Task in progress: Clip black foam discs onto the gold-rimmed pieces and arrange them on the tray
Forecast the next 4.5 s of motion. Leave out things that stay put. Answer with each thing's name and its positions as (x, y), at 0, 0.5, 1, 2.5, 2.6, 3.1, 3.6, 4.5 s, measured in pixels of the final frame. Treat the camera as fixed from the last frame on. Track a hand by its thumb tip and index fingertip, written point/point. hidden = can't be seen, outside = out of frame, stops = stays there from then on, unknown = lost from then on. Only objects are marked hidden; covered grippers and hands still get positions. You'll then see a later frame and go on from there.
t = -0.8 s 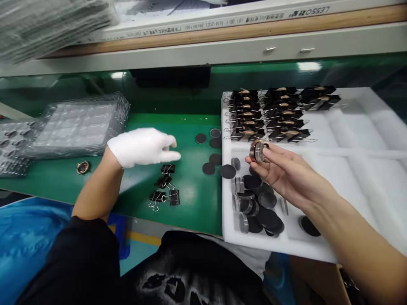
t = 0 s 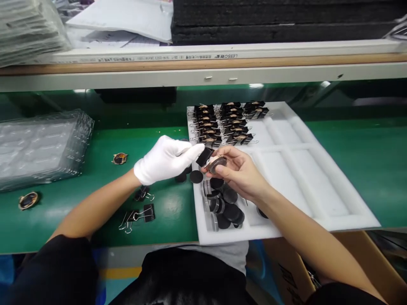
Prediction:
gold-rimmed watch case: (217, 164) (213, 166) (220, 164) (219, 160) (219, 157) (216, 155) (222, 156) (217, 169)
black foam disc: (219, 165) (215, 167) (222, 163) (222, 156) (223, 154) (218, 154) (222, 155) (218, 166)
black binder clip: (204, 157) (201, 163) (206, 162) (230, 155) (232, 155) (231, 150) (233, 148) (230, 170)
black binder clip: (142, 194) (142, 194) (142, 194) (199, 154) (208, 152) (204, 154) (210, 161) (207, 170)
left hand: (202, 148)/(182, 167) (204, 174)/(174, 169) (201, 169)/(177, 173) (190, 149)/(181, 168) (201, 147)/(193, 166) (205, 166)/(182, 168) (208, 173)/(188, 175) (207, 157)/(199, 187)
right hand: (214, 168)/(219, 160) (209, 170)/(215, 161) (213, 169)/(215, 156) (220, 159)/(216, 152) (221, 156)/(219, 152) (216, 154)/(216, 148) (220, 158)/(224, 148) (216, 172)/(218, 158)

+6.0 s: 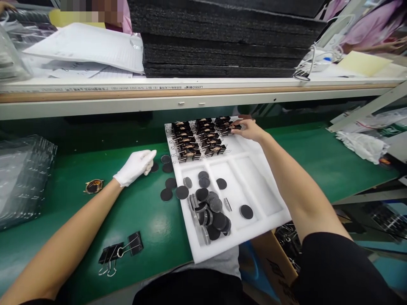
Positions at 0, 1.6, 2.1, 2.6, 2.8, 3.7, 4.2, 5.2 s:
gold-rimmed watch case: (94, 186) (94, 186) (94, 186) (94, 186) (94, 186) (124, 172) (141, 173) (147, 185)
right hand: (228, 131)/(230, 129) (238, 147)/(238, 139) (237, 149)/(239, 138) (236, 150)/(238, 139) (236, 152)/(238, 139) (146, 178)/(145, 169) (143, 174)/(144, 167) (140, 188)/(157, 184)

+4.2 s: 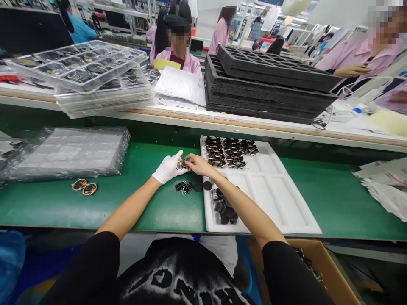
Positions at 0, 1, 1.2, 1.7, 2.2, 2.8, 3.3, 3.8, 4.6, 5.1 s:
gold-rimmed watch case: (181, 164) (190, 172) (190, 173) (193, 169) (196, 168) (205, 166) (204, 171) (208, 169) (213, 174) (220, 161)
black foam disc: hidden (191, 170) (191, 173) (194, 168) (197, 169) (206, 166) (205, 172) (209, 169) (214, 173) hidden
black binder clip: (181, 186) (181, 186) (181, 186) (181, 186) (189, 179) (188, 171) (207, 166) (209, 166) (219, 171) (227, 159)
black binder clip: (188, 187) (188, 187) (188, 187) (188, 187) (188, 187) (188, 187) (188, 187) (188, 187) (193, 183) (195, 181)
left hand: (186, 169)/(182, 152) (194, 177)/(193, 159) (196, 178)/(194, 159) (193, 168)/(191, 168) (193, 185)/(176, 185) (186, 175)/(169, 178) (198, 164)/(186, 177) (197, 170)/(187, 179) (203, 182)/(191, 187) (191, 177)/(177, 179)
right hand: (183, 165)/(184, 161) (188, 172)/(194, 174) (192, 169)/(195, 172) (192, 172)/(192, 170) (196, 170)/(197, 169) (207, 167)/(204, 167) (205, 173)/(201, 171) (209, 171)/(206, 169) (215, 176)/(208, 175) (219, 157)/(216, 156)

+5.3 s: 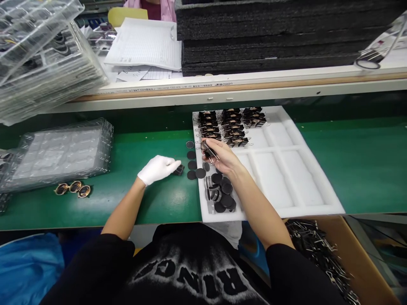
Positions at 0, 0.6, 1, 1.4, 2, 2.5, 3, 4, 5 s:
gold-rimmed watch case: (207, 148) (194, 162) (195, 159) (197, 160) (206, 165) (206, 159) (199, 161) (196, 161) (257, 135)
black foam disc: hidden hidden hidden hidden hidden hidden hidden (196, 158) (257, 132)
black binder clip: (209, 152) (201, 171) (201, 170) (207, 166) (216, 161) hidden hidden (203, 158) (266, 135)
black binder clip: (179, 170) (186, 159) (187, 154) (187, 157) (197, 168) (196, 159) (191, 164) (190, 163) (248, 137)
left hand: (180, 161)/(167, 171) (185, 161)/(179, 169) (184, 160)/(179, 163) (184, 159)/(178, 168) (195, 177)/(179, 179) (190, 154)/(192, 172) (187, 156)/(189, 174) (189, 167)/(187, 176) (172, 151)/(180, 153)
right hand: (203, 140)/(201, 140) (187, 163)/(183, 159) (188, 159)/(184, 153) (191, 162)/(186, 155) (204, 171)/(203, 166) (204, 159)/(201, 160) (199, 162)/(193, 164) (194, 167)/(196, 159) (248, 139)/(244, 135)

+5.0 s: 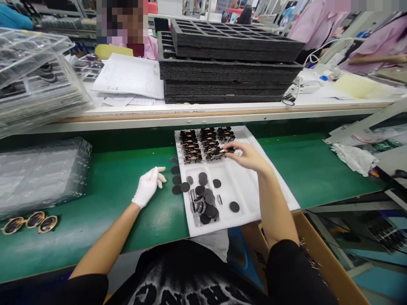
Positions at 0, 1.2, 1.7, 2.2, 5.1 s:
gold-rimmed watch case: (229, 150) (231, 141) stops
black foam disc: (229, 148) (232, 140) hidden hidden hidden
left hand: (158, 167)/(165, 169) (163, 164)/(166, 167) (166, 212)/(166, 209) (314, 295)/(313, 293) (326, 246)/(321, 250)
right hand: (223, 154)/(220, 151) (232, 144)/(231, 138) (306, 236)/(308, 230) unknown

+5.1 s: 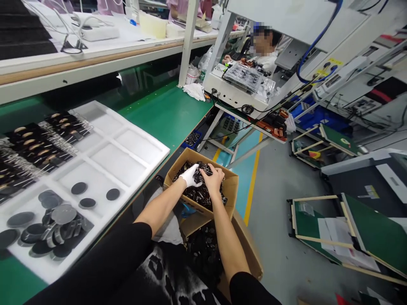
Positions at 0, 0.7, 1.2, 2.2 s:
handful of black binder clips: (203, 172) (197, 157) (10, 192) outside
left hand: (201, 166)/(203, 169) (193, 147)/(195, 154) outside outside
right hand: (202, 169)/(208, 165) (194, 153)/(202, 143) outside outside

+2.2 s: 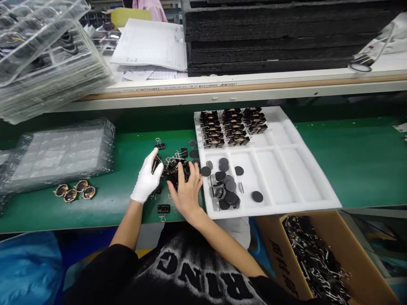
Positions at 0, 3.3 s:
left hand: (161, 163)/(157, 149) (331, 267)/(321, 254)
right hand: (171, 180)/(177, 164) (332, 271)/(329, 271)

